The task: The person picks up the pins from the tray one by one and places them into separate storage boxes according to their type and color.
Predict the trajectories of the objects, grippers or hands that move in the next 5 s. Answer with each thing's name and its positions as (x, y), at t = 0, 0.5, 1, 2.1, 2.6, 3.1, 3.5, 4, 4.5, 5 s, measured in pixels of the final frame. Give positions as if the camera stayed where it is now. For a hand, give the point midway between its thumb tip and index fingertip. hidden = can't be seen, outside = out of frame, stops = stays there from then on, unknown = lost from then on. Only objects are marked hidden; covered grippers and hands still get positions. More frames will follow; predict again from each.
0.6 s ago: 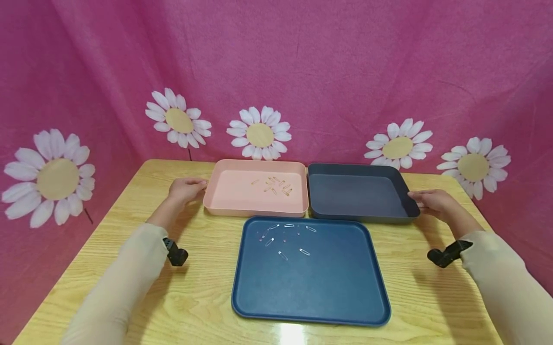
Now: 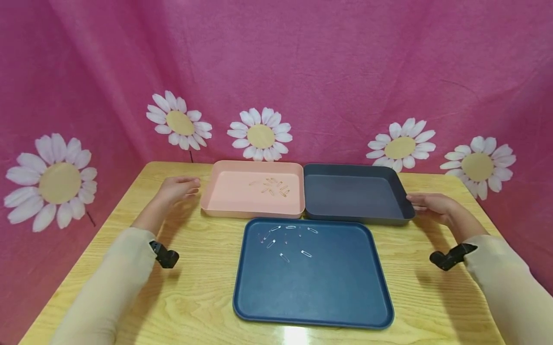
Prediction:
pink plastic tray: (254, 189) (241, 188) (236, 186) stops
dark gray plastic tray: (356, 194) (341, 193) stops
silver safety pin: (284, 257) (284, 257) (284, 257) (284, 257) (286, 257) (284, 257) (285, 257) (302, 232) (312, 189) (321, 179)
left hand: (205, 180) (216, 176) (255, 197) (289, 253) (287, 254) (286, 254) (287, 253) (303, 228) (311, 190) (318, 178)
right hand: (403, 195) (385, 195) stops

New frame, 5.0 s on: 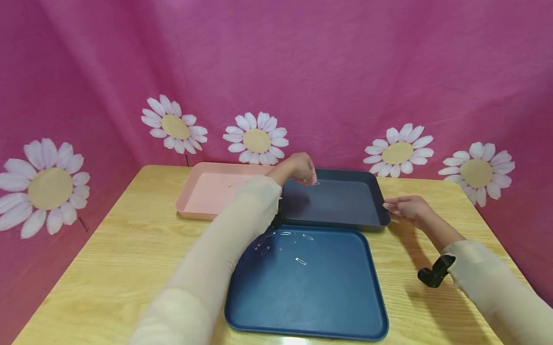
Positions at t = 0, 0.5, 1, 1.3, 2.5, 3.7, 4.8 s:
silver safety pin: (301, 262) (301, 262) (301, 262) (301, 262) (300, 261) (318, 247) (329, 195)
left hand: (314, 183) (317, 174) (316, 178) (314, 190) (301, 256) (316, 242) (327, 193)

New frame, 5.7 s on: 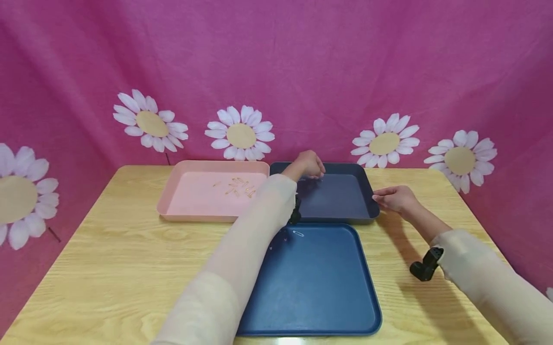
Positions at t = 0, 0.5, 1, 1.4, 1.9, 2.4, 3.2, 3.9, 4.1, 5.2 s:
silver safety pin: (298, 233) (298, 233) (298, 233) (299, 235) (299, 238) (299, 242) (305, 259) (307, 260) (307, 260) (315, 224)
left hand: (324, 175) (322, 181) (318, 209) (306, 234) (302, 237) (303, 242) (306, 252) (305, 255) (306, 256) (313, 222)

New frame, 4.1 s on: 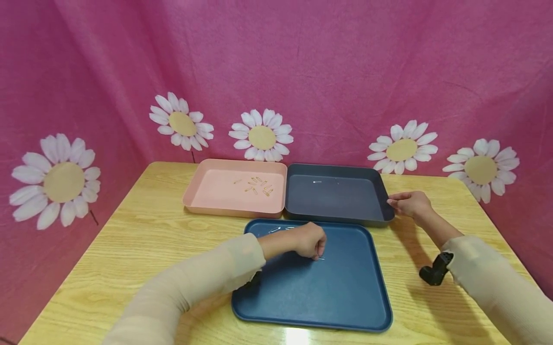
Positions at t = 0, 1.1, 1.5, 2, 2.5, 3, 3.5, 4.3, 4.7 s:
silver safety pin: (321, 258) (330, 223) (330, 194) (331, 186) (329, 184) stops
silver safety pin: hidden hidden hidden (270, 246) (270, 246) (270, 246) (270, 246) (273, 247) (280, 257)
left hand: (320, 254) (327, 220) (328, 194) (329, 184) (326, 179) (314, 193) (295, 229) (276, 243) (283, 252)

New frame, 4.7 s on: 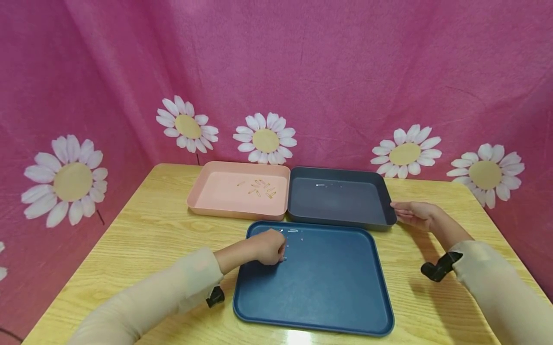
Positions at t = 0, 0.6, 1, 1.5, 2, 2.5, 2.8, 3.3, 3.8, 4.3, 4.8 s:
silver safety pin: (283, 259) (306, 239) (316, 220) (329, 191) (326, 188) (322, 193) stops
silver safety pin: (265, 243) (265, 243) (265, 243) (265, 243) (265, 243) (265, 243) (265, 243) (265, 243) (265, 242) (265, 247) (277, 252)
left hand: (285, 253) (306, 237) (315, 218) (329, 190) (331, 183) (320, 193) (307, 206) (278, 234) (265, 238) (267, 242) (278, 249)

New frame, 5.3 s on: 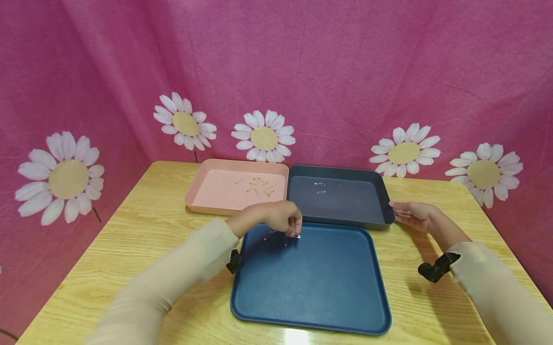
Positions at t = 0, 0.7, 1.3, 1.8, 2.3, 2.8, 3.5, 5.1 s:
silver safety pin: (296, 236) (311, 190) (305, 186) (303, 192) stops
left hand: (297, 232) (311, 190) (310, 181) (304, 194) (284, 230) (270, 233) (269, 233) (272, 227)

